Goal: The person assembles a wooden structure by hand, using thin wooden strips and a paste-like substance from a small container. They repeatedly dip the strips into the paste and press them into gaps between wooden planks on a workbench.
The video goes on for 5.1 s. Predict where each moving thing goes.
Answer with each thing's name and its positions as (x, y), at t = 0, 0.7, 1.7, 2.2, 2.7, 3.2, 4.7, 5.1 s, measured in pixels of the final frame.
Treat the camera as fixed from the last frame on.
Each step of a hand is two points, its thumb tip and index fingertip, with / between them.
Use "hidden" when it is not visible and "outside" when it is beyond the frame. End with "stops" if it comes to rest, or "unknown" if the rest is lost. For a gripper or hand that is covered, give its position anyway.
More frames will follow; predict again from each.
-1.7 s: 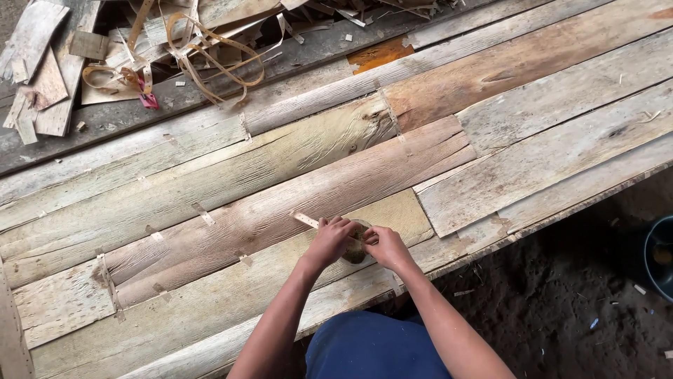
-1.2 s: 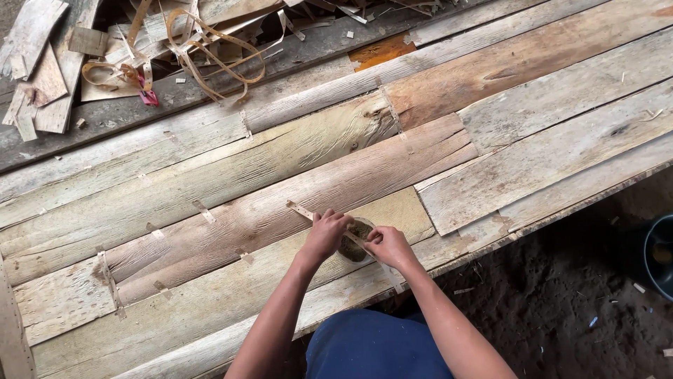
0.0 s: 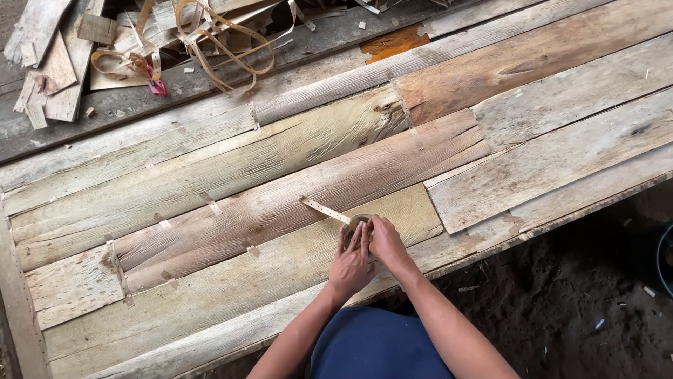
thin perforated tan strip: (346, 220) (349, 221) (427, 271) (436, 287) (434, 272) (460, 240) (463, 231) (463, 233)
left hand: (375, 268)/(365, 225) (371, 268)/(362, 223) (365, 265)/(363, 220) (377, 237)/(366, 221) (380, 219)/(378, 214) (425, 183)/(422, 174) (429, 179)/(429, 179) (437, 184)/(429, 183)
right hand: (376, 242)/(369, 229) (375, 251)/(380, 234) (463, 294)/(468, 272) (456, 301)/(461, 279) (466, 297)/(467, 276) (484, 278)/(488, 275) (483, 262)/(489, 261) (481, 261)/(487, 260)

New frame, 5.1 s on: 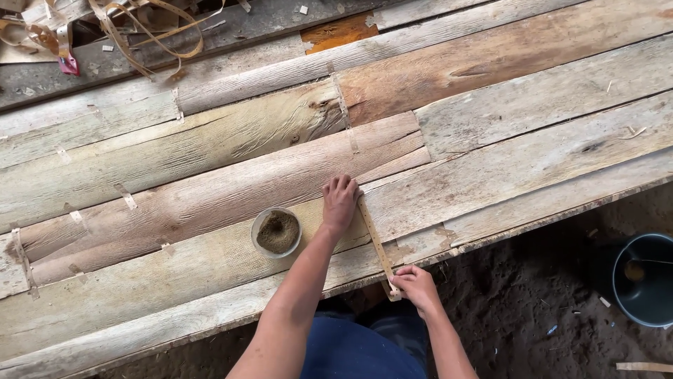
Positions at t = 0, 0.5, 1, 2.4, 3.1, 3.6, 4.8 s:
thin perforated tan strip: (379, 246) (379, 249) (379, 252) (379, 244) (380, 247) (380, 249) (355, 281)
left hand: (362, 191)/(355, 189) (367, 205)/(357, 182) (373, 219)/(359, 186) (383, 251)/(361, 200) (384, 250)/(361, 198) (384, 252)/(360, 199) (351, 286)/(350, 270)
right hand: (390, 277)/(396, 277) (389, 278)/(395, 275) (387, 280)/(392, 273) (381, 255)/(385, 250) (381, 255)/(383, 254) (381, 256)/(381, 256) (374, 262)/(371, 271)

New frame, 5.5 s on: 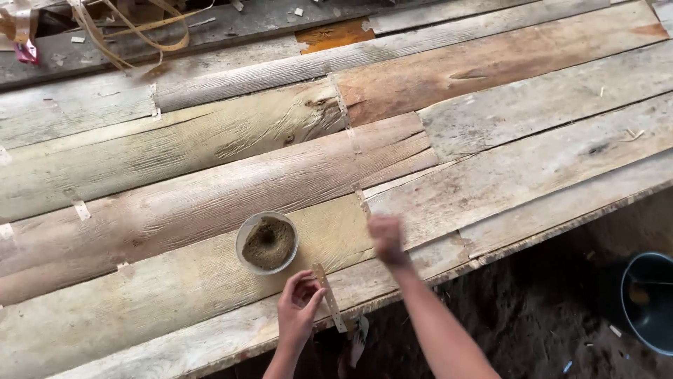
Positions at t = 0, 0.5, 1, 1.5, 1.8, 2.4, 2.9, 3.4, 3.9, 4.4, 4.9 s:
thin perforated tan strip: (330, 299) (330, 298) (333, 298) (331, 295) (332, 297) (332, 313) (323, 347) outside (332, 364) (296, 321) (259, 321)
left hand: (326, 290)/(314, 270) (327, 293)/(315, 273) (328, 291)/(320, 272) (328, 288)/(321, 272) (328, 289)/(321, 274) (331, 307)/(319, 290) (327, 350)/(297, 319) outside/(315, 357) (339, 370)/(317, 340) (296, 318)/(277, 285) (252, 299)/(240, 268)
right hand: (372, 242)/(377, 234) (429, 196)/(419, 222) (411, 174)/(401, 198) (382, 154)/(376, 176) (389, 222)/(406, 234) (386, 258)/(397, 256) (384, 256)/(400, 263) (366, 338)/(353, 340) (354, 282)/(373, 246) (305, 306)/(312, 280) (252, 330)/(259, 319)

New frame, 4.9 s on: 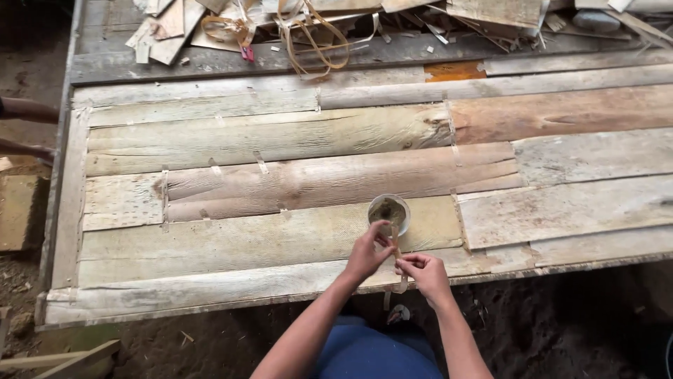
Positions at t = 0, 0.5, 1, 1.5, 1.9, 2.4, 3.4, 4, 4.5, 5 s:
small plastic cup of brown paste: (389, 216) (386, 220) (376, 222) (378, 218) (378, 218) (380, 217) (370, 145) stops
thin perforated tan strip: (400, 261) (425, 270) (397, 241) (394, 234) (389, 230) (432, 245) (382, 225) (385, 224) (381, 221) (377, 216)
left hand: (395, 247)/(390, 226) (368, 223)/(366, 217) (360, 223)/(356, 217) (367, 249)/(384, 218) (368, 245)/(380, 205) (363, 238)/(384, 227) (348, 206)/(361, 189) (358, 187)/(360, 169) (357, 194)/(359, 180) (344, 208)/(363, 197)
right hand: (397, 265)/(398, 261) (423, 263)/(426, 262) (385, 230)/(386, 226) (384, 229)/(392, 225) (384, 230)/(391, 227) (425, 233)/(436, 234) (375, 204)/(377, 206) (377, 198)/(379, 200) (374, 209)/(376, 210) (375, 210)/(376, 212)

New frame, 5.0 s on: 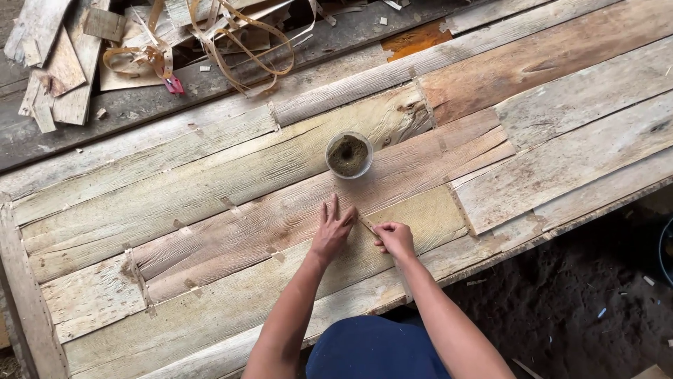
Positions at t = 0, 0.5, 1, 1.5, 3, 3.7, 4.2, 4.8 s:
small plastic cup of brown paste: (349, 155) (349, 155) (349, 155) (349, 155) (349, 155) (349, 155) (347, 156) (392, 173)
thin perforated tan strip: (376, 235) (377, 236) (373, 230) (375, 240) (394, 306) (405, 266) (563, 171) (424, 181)
left hand: (339, 234)/(357, 217) (340, 243)/(365, 223) (340, 240)/(368, 225) (342, 242)/(367, 225) (383, 261)/(362, 238) (398, 237)/(380, 218) (355, 172)/(344, 163) (370, 180)/(358, 169)
right hand: (374, 231)/(375, 230) (374, 231)/(375, 230) (370, 234)/(370, 234) (372, 246)/(374, 246) (393, 255)/(385, 251) (398, 237)/(400, 229) (550, 172)/(555, 164) (414, 172)/(412, 166)

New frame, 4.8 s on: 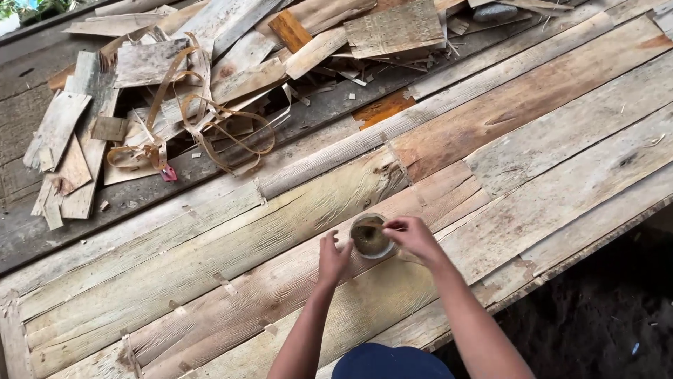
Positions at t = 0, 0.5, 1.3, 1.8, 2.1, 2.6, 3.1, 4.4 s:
small plastic cup of brown paste: (371, 236) (371, 236) (339, 217) (252, 201) stops
thin perforated tan strip: (397, 244) (371, 231) (431, 242) (360, 241) (337, 236) (376, 250) (379, 246) (383, 244)
left hand: (351, 243)/(340, 232) (372, 270)/(371, 230) (330, 251)/(347, 225) (314, 246)/(310, 224) (317, 246)/(311, 225) (318, 250)/(320, 227) (311, 256)/(321, 227) (321, 259)/(330, 236)
right hand: (386, 236)/(385, 230) (377, 238)/(381, 233) (427, 236)/(428, 227) (355, 238)/(357, 236) (331, 233)/(332, 233) (329, 237)/(330, 238) (329, 236)/(330, 236) (332, 241)/(331, 242)

